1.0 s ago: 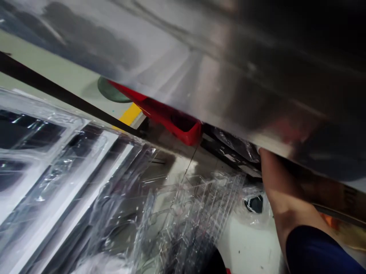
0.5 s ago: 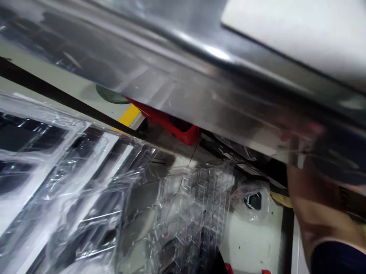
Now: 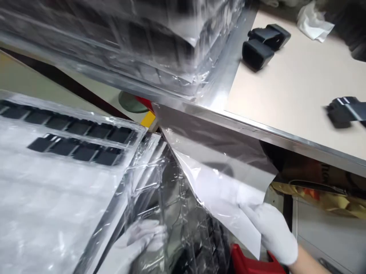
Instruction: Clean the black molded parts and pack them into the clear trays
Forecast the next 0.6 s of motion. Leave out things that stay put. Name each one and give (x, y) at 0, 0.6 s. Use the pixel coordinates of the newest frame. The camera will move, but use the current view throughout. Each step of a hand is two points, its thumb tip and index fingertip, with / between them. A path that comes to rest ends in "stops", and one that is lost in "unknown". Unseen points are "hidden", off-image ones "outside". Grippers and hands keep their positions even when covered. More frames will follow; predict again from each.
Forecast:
clear plastic tray: (169, 221) (186, 231)
left hand: (159, 232)/(155, 225) (189, 209)/(186, 206)
right hand: (254, 214)/(240, 204) (218, 233)/(206, 222)

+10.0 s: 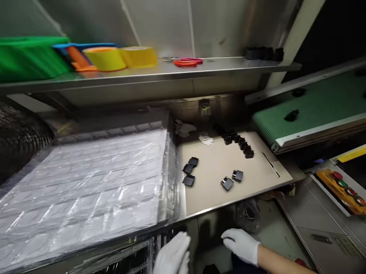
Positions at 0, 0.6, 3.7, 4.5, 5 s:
black molded part: (227, 183) (233, 176) (206, 168) (203, 165) (203, 165)
black molded part: (292, 116) (292, 116) (292, 116) (277, 117) outside
left hand: (179, 253)/(188, 237) (242, 174)/(230, 162) (206, 168)/(202, 166) (248, 133)/(246, 128) (294, 92)/(284, 94)
right hand: (225, 241)/(219, 239) (304, 220)/(293, 217) unknown

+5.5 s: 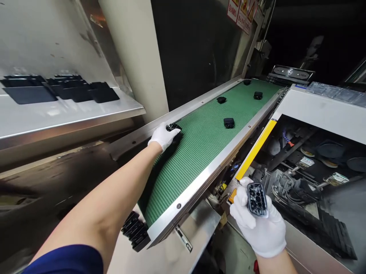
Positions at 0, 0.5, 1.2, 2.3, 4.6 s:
black molded part: (257, 199) (257, 239) (280, 251) (339, 174) hidden
black molded part: (171, 159) outside outside (305, 158) hidden
right hand: (266, 195)/(246, 186) (254, 254)/(229, 234) (278, 262)/(263, 245) (332, 168)/(331, 169) (238, 217)/(234, 211)

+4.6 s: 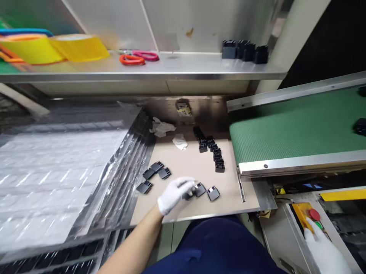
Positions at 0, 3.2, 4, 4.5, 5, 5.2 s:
black molded part: (188, 193) (187, 252) (170, 245) (158, 248) (142, 253) (143, 264)
black air blow gun: hidden hidden outside (237, 271) (235, 258) (235, 253)
left hand: (194, 182)/(196, 181) (189, 250)/(188, 245) (177, 242)/(176, 238) (152, 257)/(159, 239) (150, 250)/(153, 245) (142, 272)/(150, 257)

